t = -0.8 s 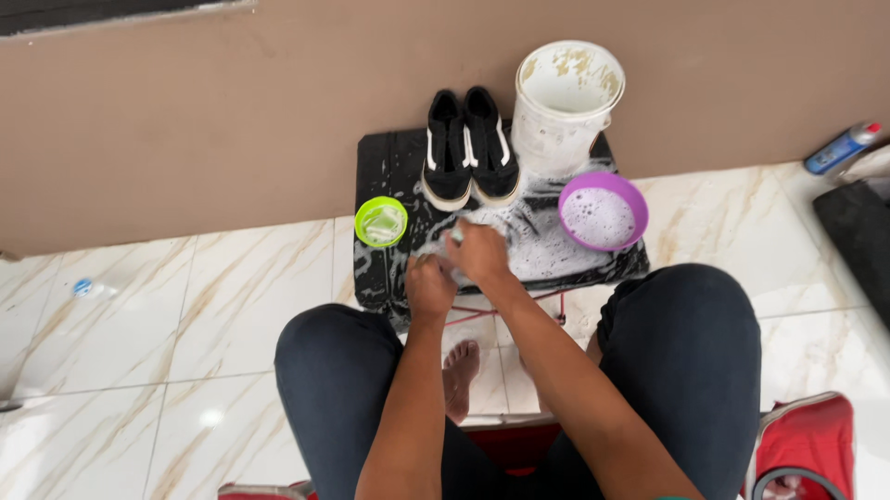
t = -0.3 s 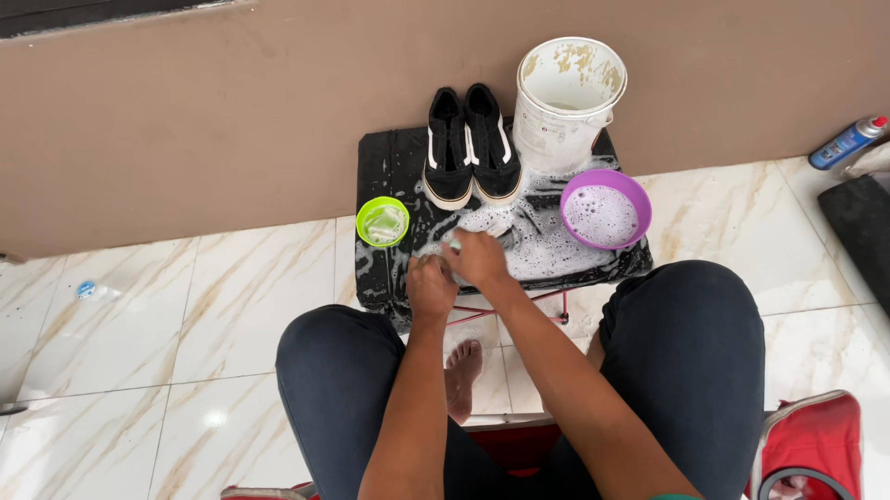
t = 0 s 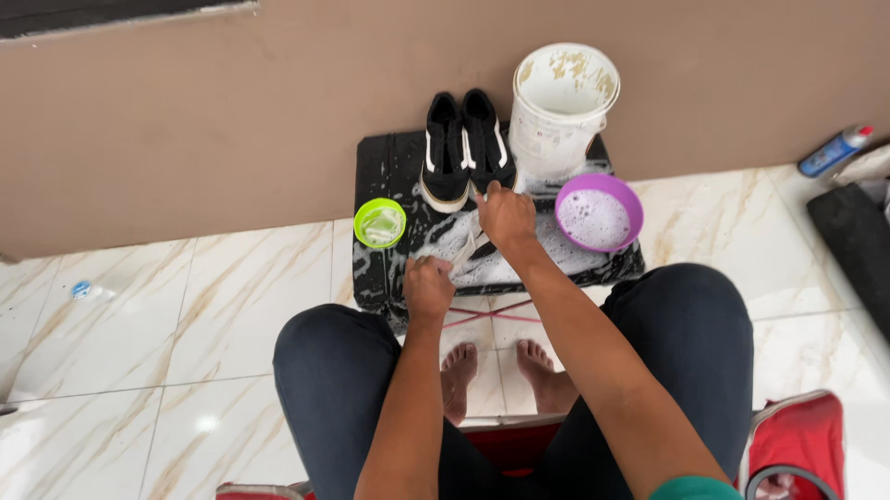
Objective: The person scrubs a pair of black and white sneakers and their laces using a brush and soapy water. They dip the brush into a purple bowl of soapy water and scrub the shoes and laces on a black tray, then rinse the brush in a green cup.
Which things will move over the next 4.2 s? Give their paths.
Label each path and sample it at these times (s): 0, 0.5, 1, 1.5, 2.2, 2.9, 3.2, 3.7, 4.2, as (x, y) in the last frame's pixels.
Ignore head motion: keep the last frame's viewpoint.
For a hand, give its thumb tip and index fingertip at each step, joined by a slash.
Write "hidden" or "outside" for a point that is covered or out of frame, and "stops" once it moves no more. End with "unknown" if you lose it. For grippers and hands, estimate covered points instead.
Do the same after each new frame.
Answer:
small scrub brush: (485, 197) (512, 204) (523, 292) (534, 284) (511, 252) (488, 220) (462, 239) (487, 212) (488, 211)
bunch of white shoelaces: (463, 250) (469, 248) (469, 260) (482, 257) (476, 247) (467, 245) (452, 256) (467, 249) (466, 248)
left hand: (446, 264)/(446, 272) (452, 273)/(447, 276) (468, 253)/(475, 250) (463, 250)/(462, 247) (462, 257)/(454, 252) (452, 255)/(452, 259) (447, 259)/(449, 262) stops
right hand: (479, 199)/(494, 192) (504, 202)/(523, 194) (489, 281)/(468, 272) (511, 282)/(504, 282) (502, 253)/(506, 245) (482, 224)/(488, 212) (446, 245)/(453, 226) (480, 221)/(487, 199) (483, 215)/(495, 204)

